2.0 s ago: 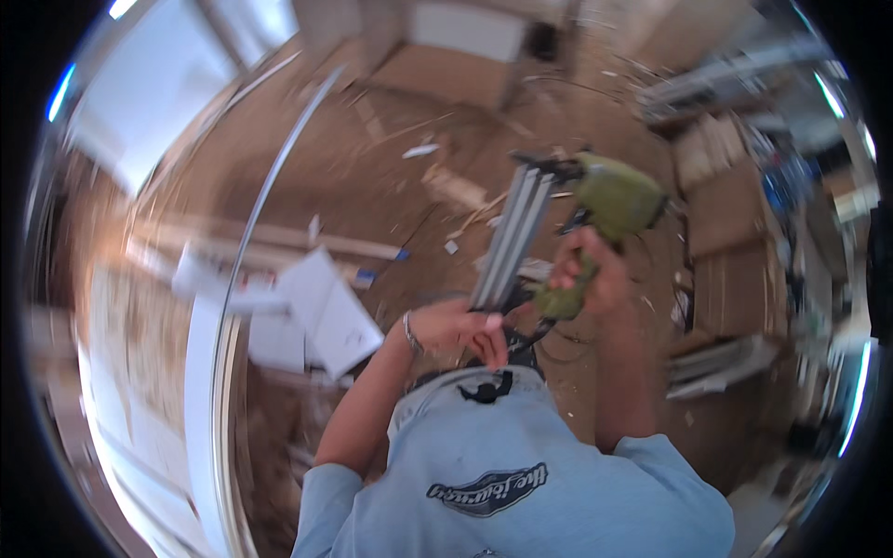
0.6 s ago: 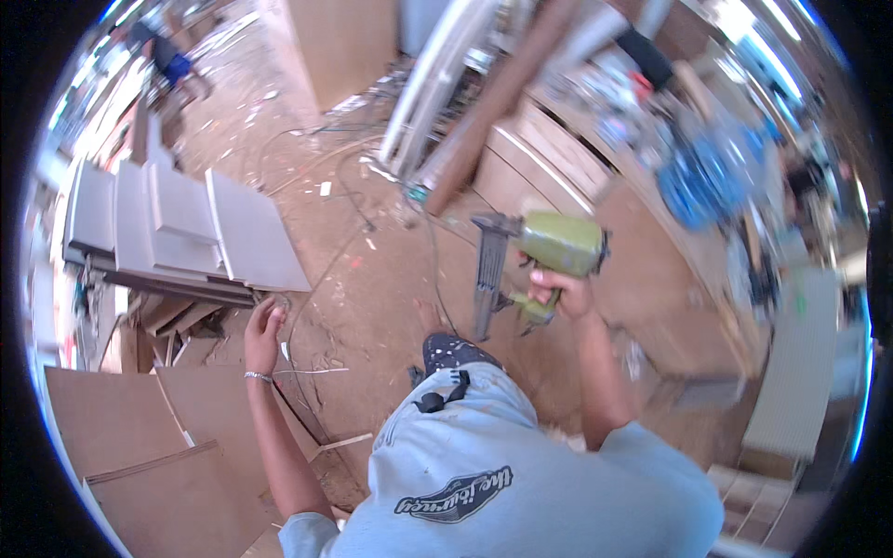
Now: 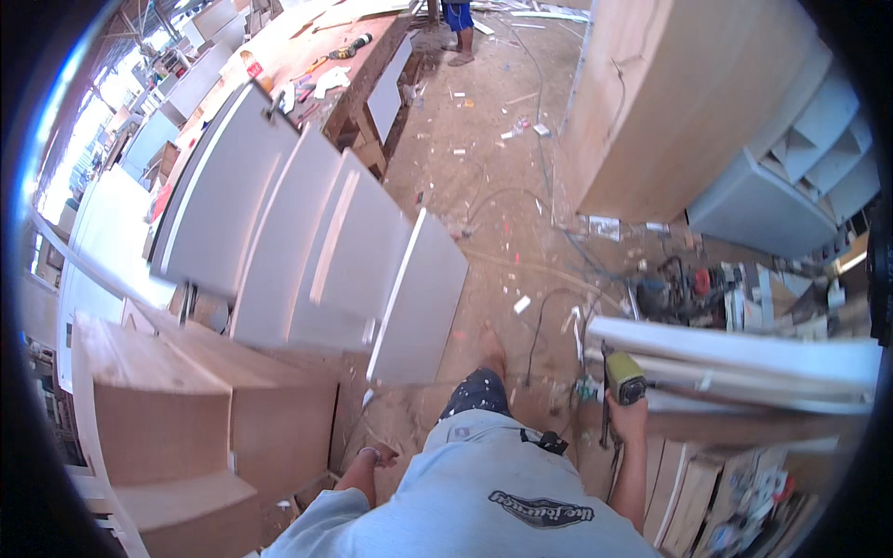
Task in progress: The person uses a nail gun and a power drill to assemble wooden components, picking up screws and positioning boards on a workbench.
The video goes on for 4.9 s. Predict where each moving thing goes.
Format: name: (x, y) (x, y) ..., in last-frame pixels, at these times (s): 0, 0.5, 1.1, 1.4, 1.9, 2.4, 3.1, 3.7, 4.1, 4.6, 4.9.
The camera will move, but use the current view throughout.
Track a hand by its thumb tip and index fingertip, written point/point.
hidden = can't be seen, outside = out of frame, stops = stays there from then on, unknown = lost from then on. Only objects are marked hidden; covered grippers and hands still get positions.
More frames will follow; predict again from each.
green pneumatic nail gun: (621, 384) (587, 258) (528, 142) (496, 136) (399, 193) (410, 478) outside outside hidden hidden hidden
strip of nails: hidden hidden (310, 173) (339, 144) (413, 278) (442, 508) outside hidden hidden hidden hidden
left hand: (394, 461)/(397, 457) (377, 123)/(375, 126) (320, 171)/(319, 176) (344, 147)/(345, 152) (420, 281)/(417, 287) (452, 498)/(452, 505) outside outside unknown
right hand: (606, 396)/(616, 392) (582, 270)/(588, 275) (522, 140)/(525, 140) (492, 139)/(495, 139) (407, 196)/(403, 194) (411, 484)/(420, 489) outside outside unknown

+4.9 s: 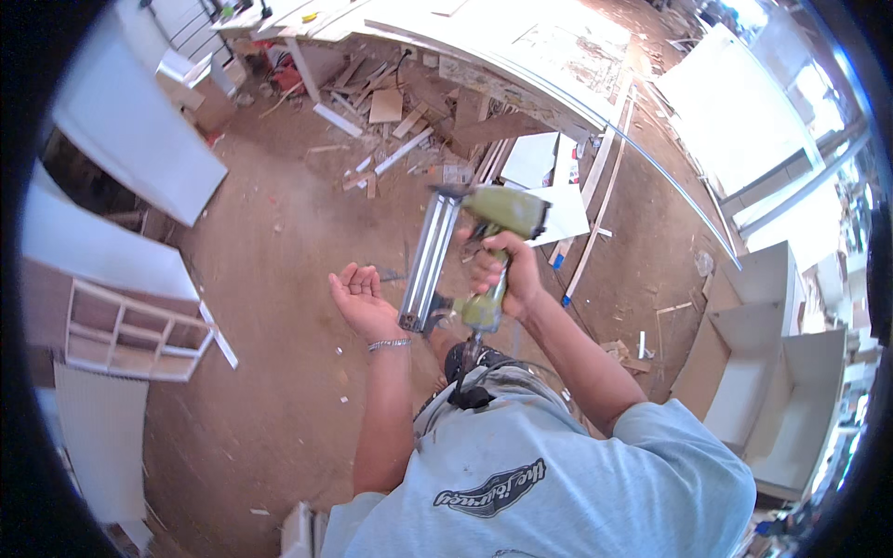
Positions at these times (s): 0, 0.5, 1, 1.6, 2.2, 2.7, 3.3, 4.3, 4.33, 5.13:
green pneumatic nail gun: (481, 240) (407, 134) (506, 137) (527, 115) (563, 123) (609, 145) (628, 137) (627, 128) stops
long thin metal rail: (586, 107) (586, 107) (586, 107) (545, 85) (567, 109) (587, 114) (581, 113) (572, 109) stops
left hand: (327, 280)/(350, 268) (341, 135)/(346, 139) (477, 41)/(477, 41) (505, 59)/(505, 57) (583, 116)/(578, 113) (593, 121)/(595, 119) (584, 132)/(602, 121) (586, 129)/(601, 120) stops
right hand: (493, 240)/(467, 234) (417, 149)/(418, 133) (488, 135)/(497, 147) (514, 107)/(524, 122) (547, 112)/(557, 126) (599, 138)/(605, 149) (620, 132)/(621, 144) (622, 124)/(625, 138) (622, 124)/(625, 137) (621, 121)/(625, 127)

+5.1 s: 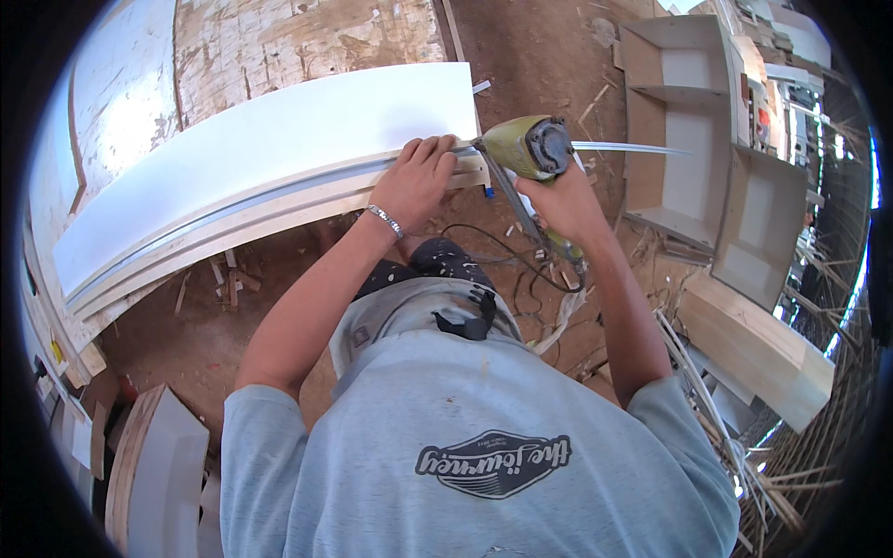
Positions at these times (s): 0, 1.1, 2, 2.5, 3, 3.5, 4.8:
green pneumatic nail gun: (526, 156) (458, 163) (459, 164) (422, 201) (443, 216) (402, 154) (339, 137)
long thin metal rail: (391, 163) (367, 170) (369, 169) (333, 142) (314, 128) (313, 138) (269, 155)
white board with wooden edge strips: (272, 167) (272, 167) (272, 167) (228, 172) (232, 163) (254, 166) (254, 166)
left hand: (450, 191)/(449, 156) (373, 206)/(380, 157) (375, 206)/(381, 157) (288, 202)/(288, 151) (309, 176)/(311, 120) (276, 211)/(269, 152) (269, 207)/(262, 152)
right hand: (521, 181)/(528, 174) (457, 194)/(470, 178) (457, 193)/(474, 178) (415, 240)/(433, 219) (427, 248)/(443, 235) (385, 191)/(408, 192) (329, 175)/(356, 167)

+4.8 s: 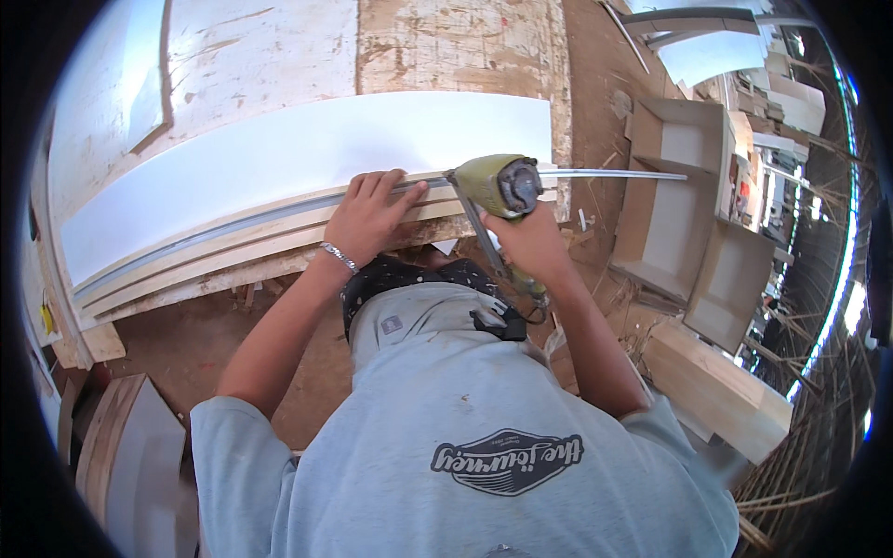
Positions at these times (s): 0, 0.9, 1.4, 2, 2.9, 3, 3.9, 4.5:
green pneumatic nail gun: (494, 191) (431, 194) (433, 190) (450, 229) (372, 210) (369, 212) (356, 220) (482, 293)
long thin metal rail: (426, 183) (363, 194) (364, 193) (366, 194) (273, 216) (265, 216) (249, 219) (433, 176)
left hand: (408, 222)/(425, 179) (326, 242)/(334, 190) (330, 241)/(334, 190) (328, 240)/(297, 182) (250, 211)/(245, 209) (249, 212)/(243, 210) (248, 210)/(242, 210) (388, 181)/(392, 161)
right hand: (489, 217)/(495, 213) (417, 229)/(434, 211) (423, 222)/(441, 211) (442, 267)/(453, 242) (351, 239)/(365, 246) (345, 242)/(360, 248) (331, 253)/(350, 245) (470, 312)/(484, 308)

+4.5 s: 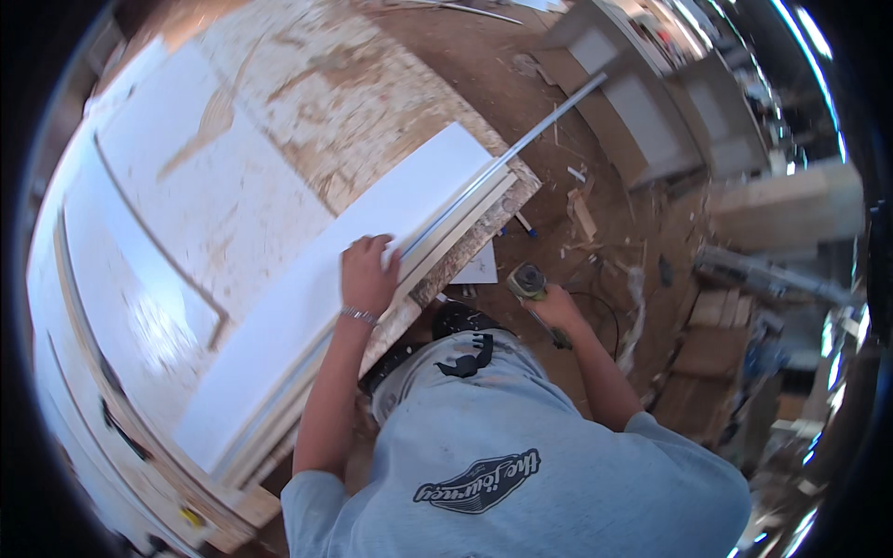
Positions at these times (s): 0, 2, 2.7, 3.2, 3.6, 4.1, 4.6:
green pneumatic nail gun: (532, 289) (343, 130) (355, 153) stops
long thin metal rail: (426, 230) hidden (75, 225) (197, 307) (146, 269) stops
white board with wooden edge strips: (342, 286) (342, 286) (342, 286) (342, 286) (342, 286) (284, 361) (341, 532)
right hand: (530, 306)/(541, 298) (366, 135)/(336, 119) (307, 269)/outside (381, 228)/(394, 208) (309, 293)/(279, 256) (353, 373)/(314, 349) outside

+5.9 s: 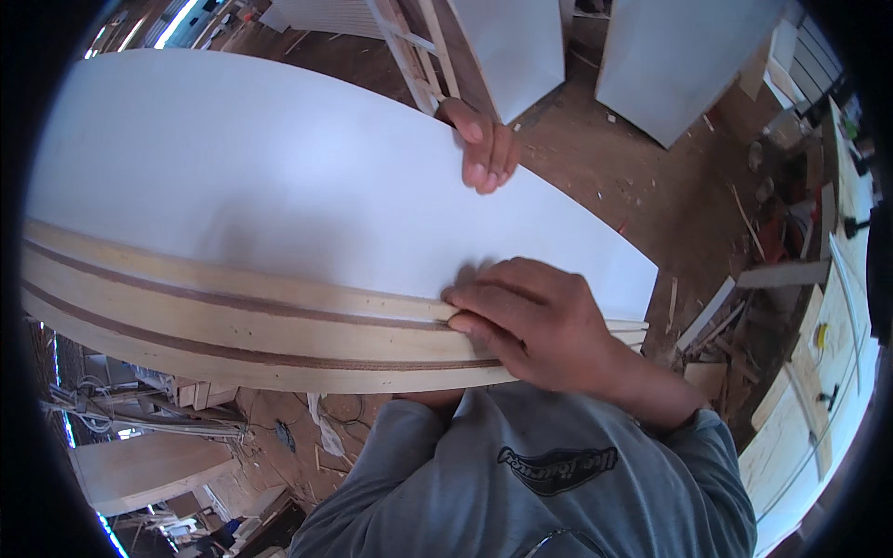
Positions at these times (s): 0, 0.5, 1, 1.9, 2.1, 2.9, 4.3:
white board with wooden edge strips: (335, 237) (360, 165) (402, 107) (594, 98) (713, 152) (663, 499) (656, 511)
left hand: (403, 137)/(459, 127) (382, 68)/(420, 56) (433, 28)/(456, 21) (738, 128)/(774, 160) (853, 245)/(854, 301) (734, 492)/(720, 509) (656, 549)/(666, 554)
right hand: (463, 324)/(460, 293) (391, 195)/(387, 171) (413, 125)/(418, 110) (646, 289)/(739, 248) (742, 355)/(813, 349) (667, 535)/(686, 547) (449, 467)/(441, 467)

